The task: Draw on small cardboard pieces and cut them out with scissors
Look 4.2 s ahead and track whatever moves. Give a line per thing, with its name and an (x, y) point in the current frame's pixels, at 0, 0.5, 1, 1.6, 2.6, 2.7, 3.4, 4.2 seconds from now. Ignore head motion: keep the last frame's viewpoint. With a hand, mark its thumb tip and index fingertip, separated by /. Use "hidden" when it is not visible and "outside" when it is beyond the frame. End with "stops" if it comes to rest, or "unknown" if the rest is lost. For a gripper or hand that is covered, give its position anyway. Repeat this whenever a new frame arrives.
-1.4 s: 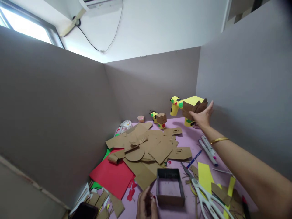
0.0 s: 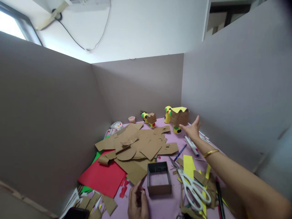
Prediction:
white marker with pink end: hidden hidden hidden hidden hidden hidden (210, 157) outside
white marker cap: hidden hidden hidden hidden hidden hidden (230, 166) outside
black and red pen: (219, 198) (219, 198) (219, 198) (222, 197) (226, 201) stops
left hand: (142, 191)/(140, 182) (141, 190)/(137, 181) (143, 193)/(140, 184) (142, 192)/(141, 183) (145, 193)/(146, 198) (145, 193)/(146, 199) (145, 195)/(145, 191) outside
right hand: (186, 121)/(190, 116) (213, 146)/(213, 139) (231, 204)/(215, 201) (228, 196)/(219, 196) (196, 146)/(197, 143) (196, 145)/(197, 143) (226, 158)/(222, 161) outside

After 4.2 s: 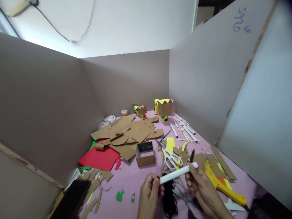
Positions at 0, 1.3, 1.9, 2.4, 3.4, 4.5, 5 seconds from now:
white marker with pink end: (180, 172) (184, 187) (189, 197) (199, 173) (172, 179) (172, 179) (170, 180)
white marker cap: (163, 180) (175, 199) (169, 216) (152, 208) (160, 214) (158, 212) (160, 212)
left hand: (160, 176)/(162, 184) (175, 201)/(175, 213) (180, 212)/(181, 215) (156, 210)/(160, 209) (164, 218)/(163, 218) (162, 210)/(162, 210) unknown
right hand: (188, 165)/(184, 168) (189, 173)/(187, 182) (180, 186)/(182, 204) (204, 167)/(193, 169) (165, 187)/(165, 175) (163, 189)/(165, 181) (165, 194)/(162, 182)

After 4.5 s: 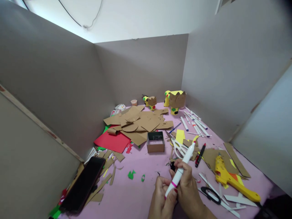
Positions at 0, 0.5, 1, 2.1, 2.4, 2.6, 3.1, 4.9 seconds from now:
white marker with pink end: (183, 165) (180, 166) (182, 166) (184, 169) (187, 176) (184, 175) (175, 195) hidden
tapered cardboard strip: (119, 156) (119, 156) (119, 156) (119, 157) (148, 169) (162, 176) (153, 180) (147, 173)
right hand: (173, 173)/(176, 165) (174, 177)/(173, 166) (176, 174)/(176, 170) (176, 174)/(176, 171) (180, 173)/(176, 161) (175, 174)/(174, 171) (161, 187)/(163, 190) unknown

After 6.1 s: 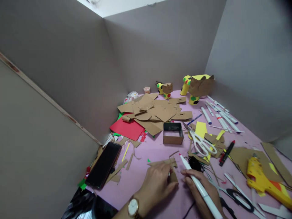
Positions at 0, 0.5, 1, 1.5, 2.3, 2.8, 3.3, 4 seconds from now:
white marker with pink end: (199, 186) (214, 190) (261, 175) (199, 210) (203, 208) (200, 207) (199, 206) (196, 206)
white marker cap: (164, 168) (164, 184) (159, 182) (160, 187) stops
small rectangular cardboard piece: (173, 178) (184, 188) (176, 185) stops
left hand: (175, 185)/(175, 177) (176, 183)/(172, 192) (167, 183)/(167, 189) (167, 189)/(169, 179) stops
right hand: (186, 179)/(184, 174) (191, 175)/(196, 173) (235, 157)/(235, 160) (185, 195)/(184, 199) (184, 194)/(185, 198) (183, 194)/(183, 197) (183, 193)/(183, 197) (181, 193)/(180, 196)

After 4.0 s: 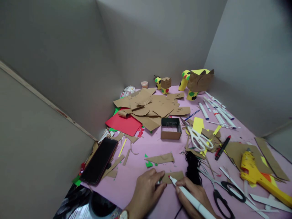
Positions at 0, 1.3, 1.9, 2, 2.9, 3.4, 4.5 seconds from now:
white marker with pink end: (192, 199) (197, 199) (190, 199) (190, 199) (192, 200) (195, 200) (203, 201)
right hand: (178, 188)/(177, 190) (183, 187)/(182, 192) (177, 187)/(175, 189) (177, 187)/(175, 189) (178, 186)/(176, 188) (180, 185)/(179, 188) (186, 186)/(186, 192)

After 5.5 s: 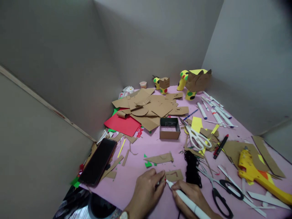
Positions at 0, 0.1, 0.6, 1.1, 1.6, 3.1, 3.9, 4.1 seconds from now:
white marker with pink end: (188, 201) (190, 201) (203, 201) (190, 200) (191, 199) (190, 202) (197, 199) (196, 199)
right hand: (176, 192)/(173, 195) (177, 191)/(174, 194) (185, 185)/(185, 192) (178, 187)/(174, 188) (178, 188)/(176, 190) (178, 190)/(175, 193) (182, 185)/(181, 188) (181, 186)/(180, 188)

